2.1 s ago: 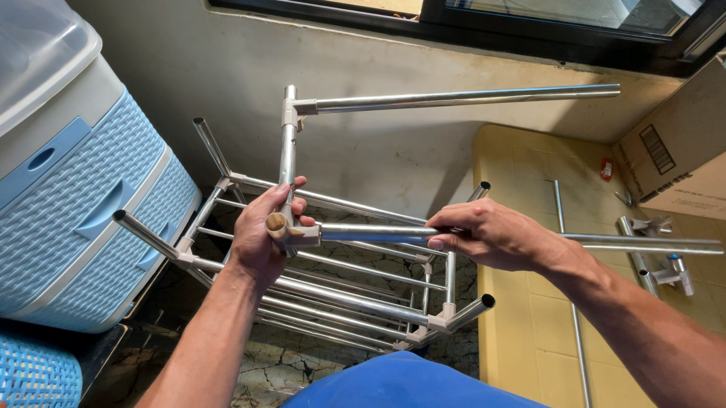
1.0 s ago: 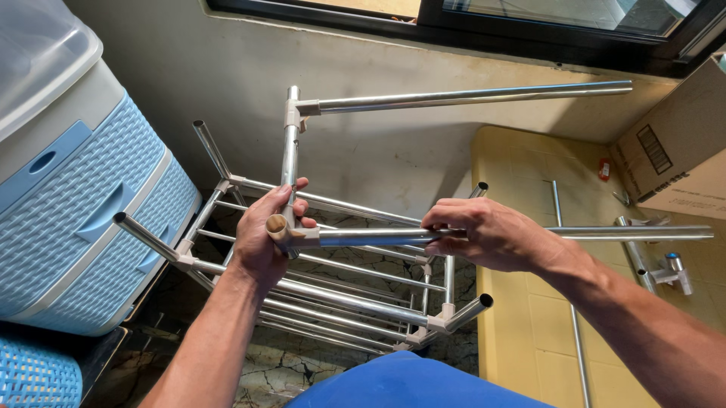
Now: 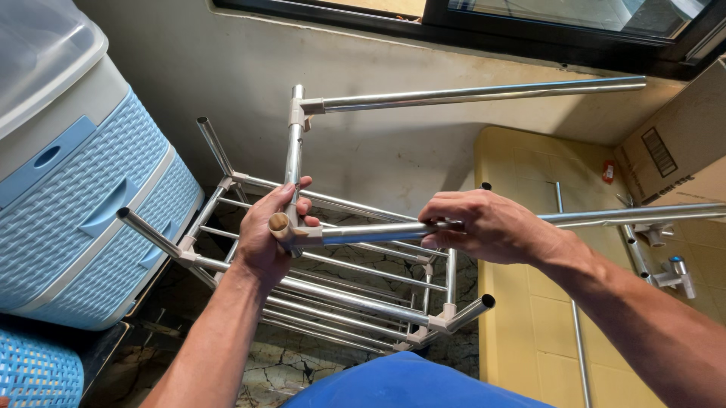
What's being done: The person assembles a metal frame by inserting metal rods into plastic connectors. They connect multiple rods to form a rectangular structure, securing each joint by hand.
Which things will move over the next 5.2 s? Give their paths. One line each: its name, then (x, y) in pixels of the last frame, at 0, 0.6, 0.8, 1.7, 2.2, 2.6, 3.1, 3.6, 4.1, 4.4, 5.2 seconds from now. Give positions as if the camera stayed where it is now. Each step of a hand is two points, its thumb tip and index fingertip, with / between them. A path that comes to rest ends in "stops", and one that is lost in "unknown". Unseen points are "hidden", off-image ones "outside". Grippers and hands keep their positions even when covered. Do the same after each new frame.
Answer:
metal frame section with plastic connectors: (295, 143) (296, 144) (296, 142) (297, 140) (297, 140) (298, 137) (300, 139) (295, 139) (299, 142) (299, 140) (313, 138)
long chrome metal rod: (522, 223) (521, 227) (520, 226) (525, 234) (530, 239) (530, 243) (527, 228) (523, 234) (524, 232) (525, 228) (537, 242)
left hand: (288, 184)/(308, 180) (290, 185)/(308, 181) (288, 183)/(309, 180) (290, 183)/(310, 179) (290, 181)/(311, 176) (290, 179)/(311, 175) (291, 180)/(313, 178) (289, 183)/(309, 178) (290, 186)/(312, 180) (293, 183)/(313, 177) (302, 180)/(324, 178)
right hand: (424, 245)/(425, 231) (425, 246)/(419, 236) (425, 249)/(423, 227) (419, 254)/(421, 233) (423, 241)/(418, 234) (424, 242)/(418, 241) (415, 253)/(417, 239) (405, 243)/(402, 242) (404, 250)/(408, 249) (400, 248)/(398, 236) (404, 253)/(405, 244)

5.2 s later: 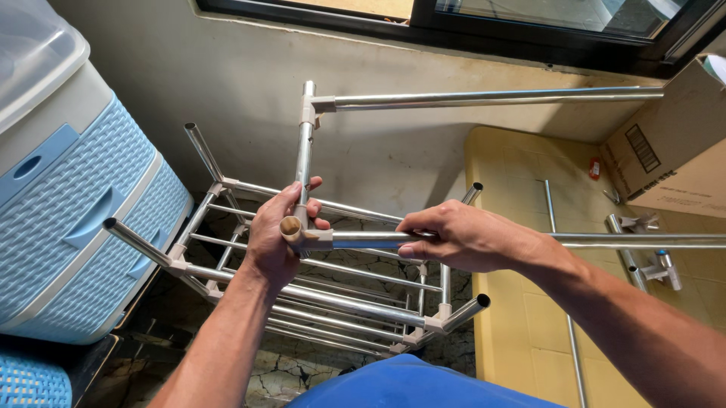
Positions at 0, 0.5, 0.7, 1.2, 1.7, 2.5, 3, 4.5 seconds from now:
metal frame section with plastic connectors: (305, 142) (304, 144) (302, 145) (301, 148) (299, 149) (292, 152) (296, 148) (289, 139)
long chrome metal rod: (531, 240) (529, 242) (526, 241) (521, 246) (522, 241) (511, 248) (519, 258) (522, 219)
left hand: (295, 184)/(318, 181) (292, 187)/(318, 184) (291, 188)/(317, 184) (289, 192)/(315, 189) (288, 194)/(315, 189) (281, 194)/(305, 191) (281, 191)/(308, 189) (279, 179)/(303, 176)
right hand: (400, 254)/(400, 246) (396, 262)/(397, 246) (396, 261)/(398, 248) (396, 265)/(398, 252) (396, 264)/(398, 249) (385, 265)/(389, 248) (386, 259)/(383, 256) (384, 238)/(389, 240)

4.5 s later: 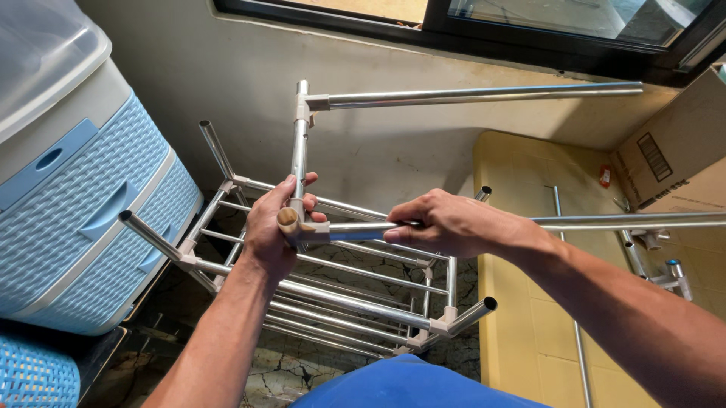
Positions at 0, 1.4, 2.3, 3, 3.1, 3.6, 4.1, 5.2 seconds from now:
metal frame section with plastic connectors: (301, 138) (296, 128) (299, 126) (306, 130) (309, 132) (310, 131) (313, 129) (304, 114)
long chrome metal rod: (531, 224) (525, 195) (529, 216) (535, 220) (538, 226) (537, 228) (539, 234) (537, 209)
left hand: (289, 177)/(313, 175) (286, 166)/(311, 165) (288, 166)/(313, 165) (293, 168)/(318, 169) (295, 170)/(319, 170) (296, 170)/(320, 171) (298, 171)/(325, 170) (299, 177)/(320, 154)
right hand: (392, 238)/(396, 241) (384, 221)/(388, 217) (380, 237)/(384, 220) (380, 227)/(387, 235) (378, 227)/(388, 243) (376, 229)/(389, 242) (370, 237)/(390, 245) (374, 238)/(373, 219)

